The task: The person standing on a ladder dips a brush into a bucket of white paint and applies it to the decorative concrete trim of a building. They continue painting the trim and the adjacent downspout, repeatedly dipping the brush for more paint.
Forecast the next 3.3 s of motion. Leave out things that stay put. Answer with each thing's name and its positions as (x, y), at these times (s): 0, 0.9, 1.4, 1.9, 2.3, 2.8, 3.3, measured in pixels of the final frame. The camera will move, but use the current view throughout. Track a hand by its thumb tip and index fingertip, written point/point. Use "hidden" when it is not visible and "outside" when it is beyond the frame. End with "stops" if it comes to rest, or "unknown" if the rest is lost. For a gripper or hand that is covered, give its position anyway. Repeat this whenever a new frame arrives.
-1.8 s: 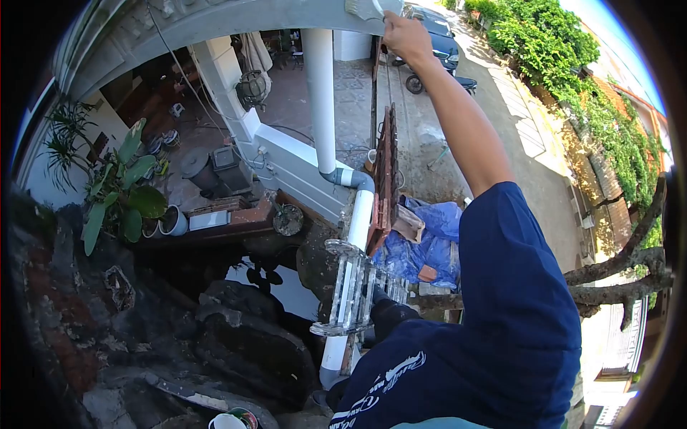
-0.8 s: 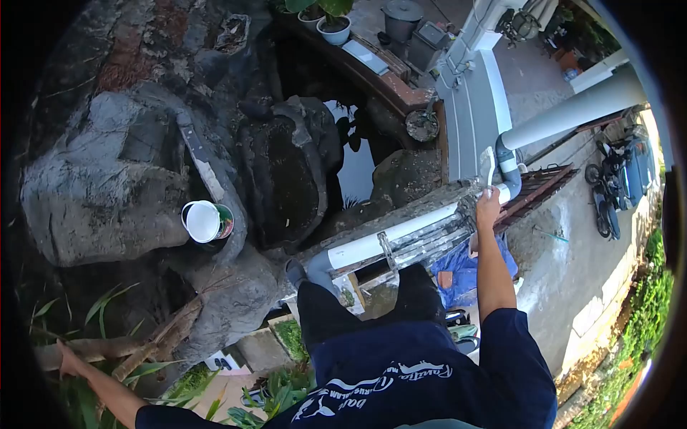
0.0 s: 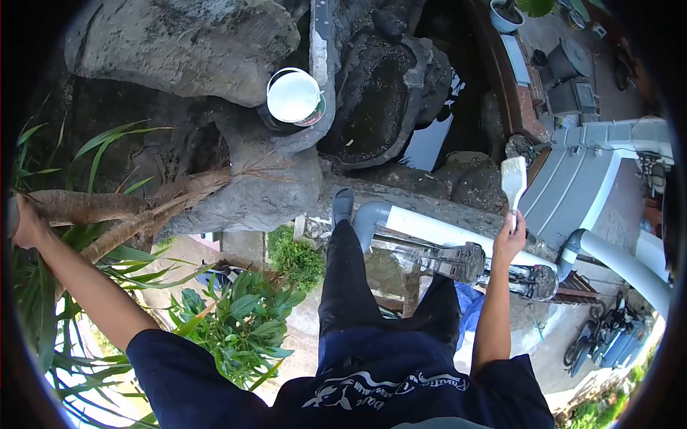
white paintbrush: (514, 188) (288, 107) (290, 102) (290, 97) (289, 97) (286, 96) (297, 108)
right hand: (509, 215)/(515, 209) (293, 102)/(295, 100) (294, 98)/(299, 100) (293, 96)/(294, 99) (289, 97)/(296, 98) (289, 97)/(292, 98) (302, 109)/(298, 110)

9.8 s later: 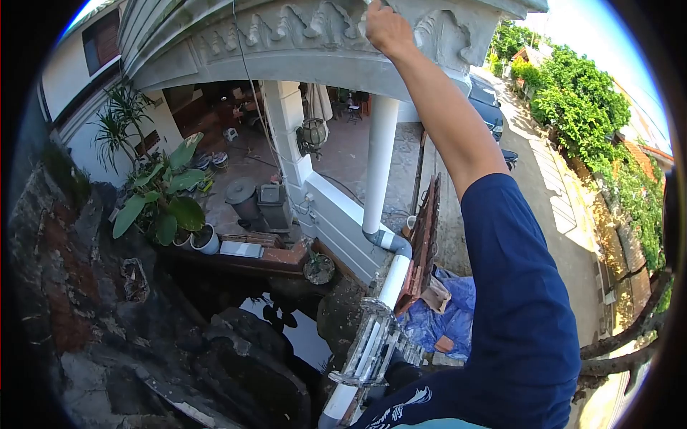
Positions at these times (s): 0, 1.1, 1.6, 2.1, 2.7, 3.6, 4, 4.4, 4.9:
white paintbrush: (370, 3) (458, 18) (362, 20) (485, 50) (513, 41) (477, 59) (404, 58) (406, 46) (492, 34)
right hand: (381, 20)/(383, 9) (457, 37)/(459, 34) (368, 40)/(374, 38) (478, 67)/(474, 66) (512, 53)/(504, 57) (484, 81)/(483, 75) (399, 82)/(404, 66) (409, 72)/(412, 54) (489, 74)/(493, 50)

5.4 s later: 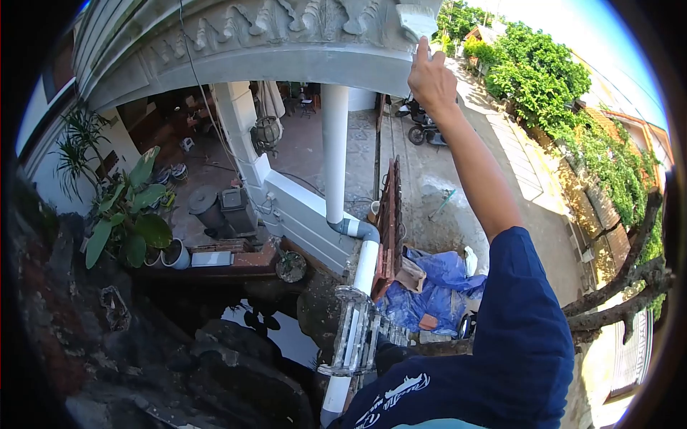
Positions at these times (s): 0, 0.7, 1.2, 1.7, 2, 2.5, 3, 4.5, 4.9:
white paintbrush: (419, 26) (358, 27) (346, 220) (289, 360) (286, 353) (314, 281) (314, 277) (249, 405) outside
right hand: (419, 68)/(425, 45) (366, 61)/(365, 41) (353, 239)/(356, 239) (302, 371)/(307, 368) (303, 362)/(306, 357) (329, 288)/(332, 282) (329, 285)/(330, 278) (331, 293)/(335, 285) (336, 292)/(335, 282)

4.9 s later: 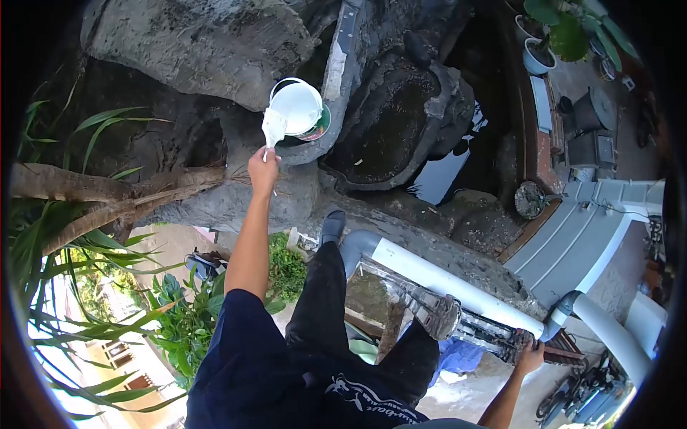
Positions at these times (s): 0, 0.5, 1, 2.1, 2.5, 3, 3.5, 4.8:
white paintbrush: (273, 131) (294, 120) (295, 106) (292, 112) (286, 101) (285, 123) (354, 152) hidden
left hand: (272, 149)/(272, 147) (287, 120)/(285, 119) (286, 114)/(288, 115) (285, 117)/(283, 123) (283, 107)/(286, 109) (281, 139)/(287, 141) (346, 179)/(348, 177) unknown

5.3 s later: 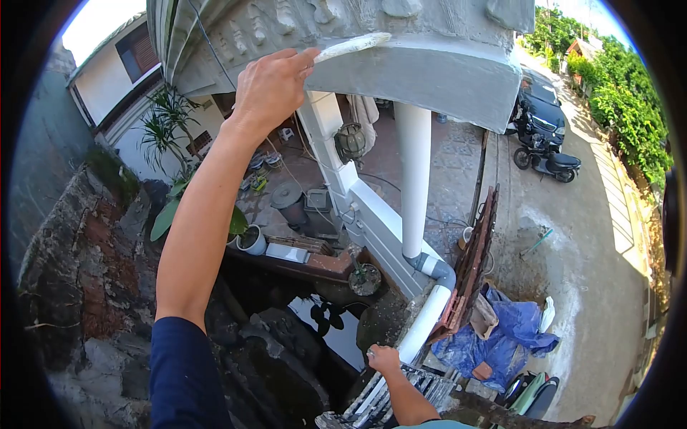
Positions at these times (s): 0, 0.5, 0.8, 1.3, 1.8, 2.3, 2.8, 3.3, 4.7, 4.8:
white paintbrush: (341, 48) (290, 57) (345, 49) outside (337, 34) (369, 52) outside (424, 31) outside outside
left hand: (306, 70)/(317, 51) (270, 79)/(273, 70) (320, 72)/(329, 58) (318, 26)/(314, 10) (322, 72)/(319, 54) (346, 92)/(345, 70) (400, 14)/outside (396, 81)/(398, 51) (376, 17)/outside (374, 13)/outside

